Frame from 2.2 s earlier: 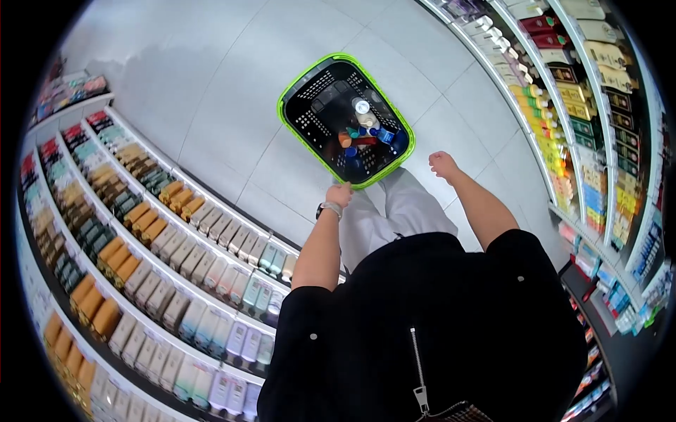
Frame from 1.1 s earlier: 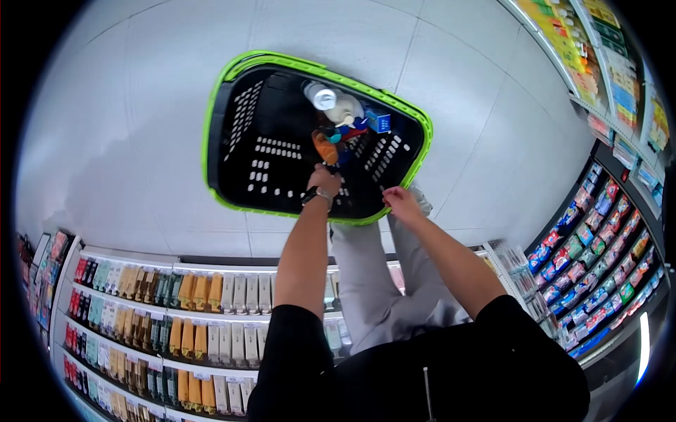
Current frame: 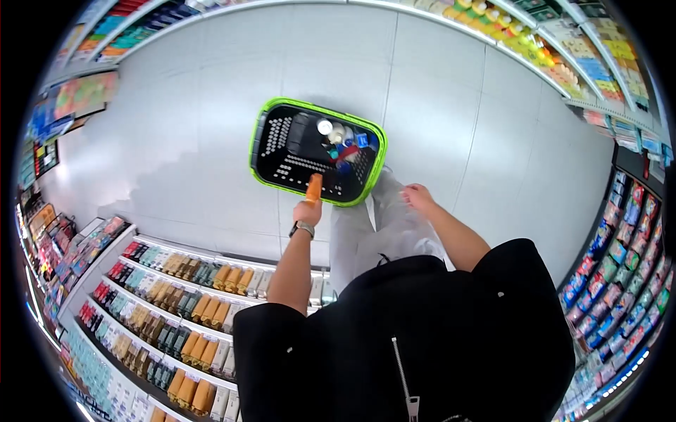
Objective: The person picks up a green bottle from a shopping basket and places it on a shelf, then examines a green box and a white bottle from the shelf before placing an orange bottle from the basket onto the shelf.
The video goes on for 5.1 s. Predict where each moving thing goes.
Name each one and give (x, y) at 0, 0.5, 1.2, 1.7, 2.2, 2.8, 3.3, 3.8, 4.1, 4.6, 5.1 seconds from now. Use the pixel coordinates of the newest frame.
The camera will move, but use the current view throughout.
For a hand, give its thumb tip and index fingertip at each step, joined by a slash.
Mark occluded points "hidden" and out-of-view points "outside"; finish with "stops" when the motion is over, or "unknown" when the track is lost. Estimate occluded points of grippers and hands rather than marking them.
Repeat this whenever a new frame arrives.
orange shampoo bottle: (314, 190) (323, 247) (342, 355) (419, 343) (440, 323) (462, 327) (465, 330) (438, 325) (409, 332) (249, 346) (200, 332)
left hand: (318, 199)/(310, 210) (309, 283)/(310, 280) (332, 379)/(331, 367) (437, 371)/(439, 353) (457, 339)/(459, 320) (471, 371)/(491, 342) (463, 371)/(487, 345) (431, 361)/(455, 341) (414, 371)/(425, 350) (265, 374)/(257, 361) (222, 362)/(209, 351)
right hand: (403, 189)/(402, 190) (391, 211)/(367, 210) (372, 378)/(323, 373) (436, 363)/(402, 352) (434, 349)/(437, 335) (444, 349)/(446, 334) (447, 357)/(450, 342) (427, 359)/(429, 342) (399, 364)/(400, 349) (274, 378)/(267, 368) (230, 361)/(223, 353)

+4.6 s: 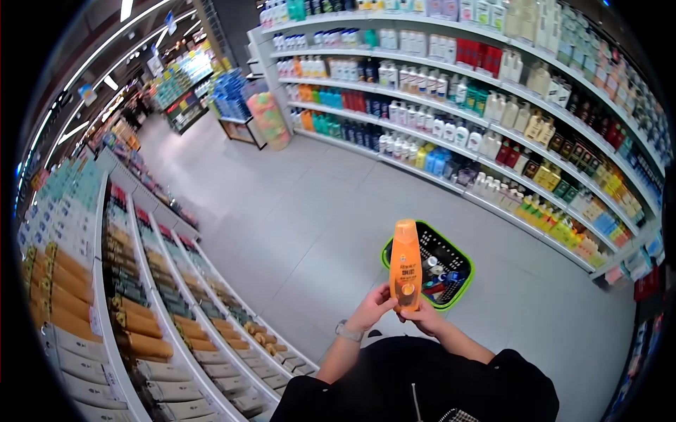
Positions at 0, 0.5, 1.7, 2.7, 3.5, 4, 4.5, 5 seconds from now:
orange shampoo bottle: (406, 266) (325, 259) (321, 156) (289, 114) (290, 101) (299, 88) (308, 83) (309, 75)
left hand: (397, 301)/(401, 284) (331, 290)/(326, 275) (323, 167)/(324, 166) (287, 117)/(288, 119) (285, 103)/(287, 106) (293, 90)/(296, 92) (299, 85)/(304, 89) (303, 77)/(308, 78)
right hand: (402, 313)/(397, 303) (334, 299)/(331, 292) (319, 176)/(320, 173) (284, 131)/(285, 128) (281, 111)/(283, 112) (290, 97)/(291, 99) (296, 87)/(299, 89) (298, 81)/(303, 82)

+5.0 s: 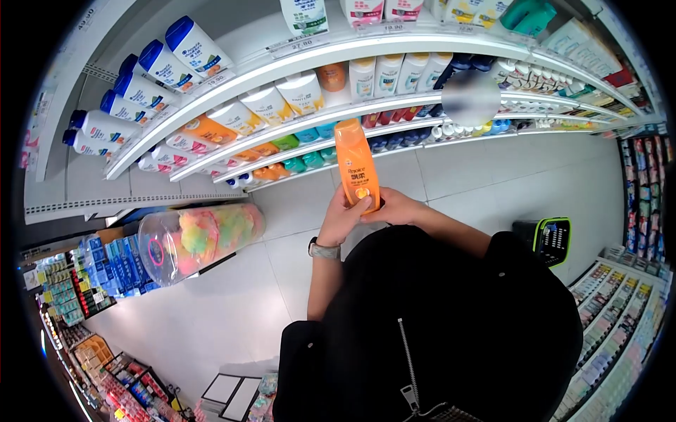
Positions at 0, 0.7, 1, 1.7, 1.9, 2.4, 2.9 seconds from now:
orange shampoo bottle: (357, 167) (381, 153) (361, 133) (332, 101) (330, 98) (328, 90) (330, 86)
left hand: (369, 198)/(365, 181) (375, 184)/(372, 160) (359, 147)/(324, 128) (340, 162)/(322, 148) (337, 164)/(326, 154) (333, 170)/(326, 162) (332, 174)/(326, 165)
right hand: (365, 220)/(356, 198) (388, 154)/(387, 130) (371, 148)/(367, 123) (339, 113)/(337, 94) (336, 109)/(336, 91) (331, 95)/(330, 78) (329, 81)/(333, 67)

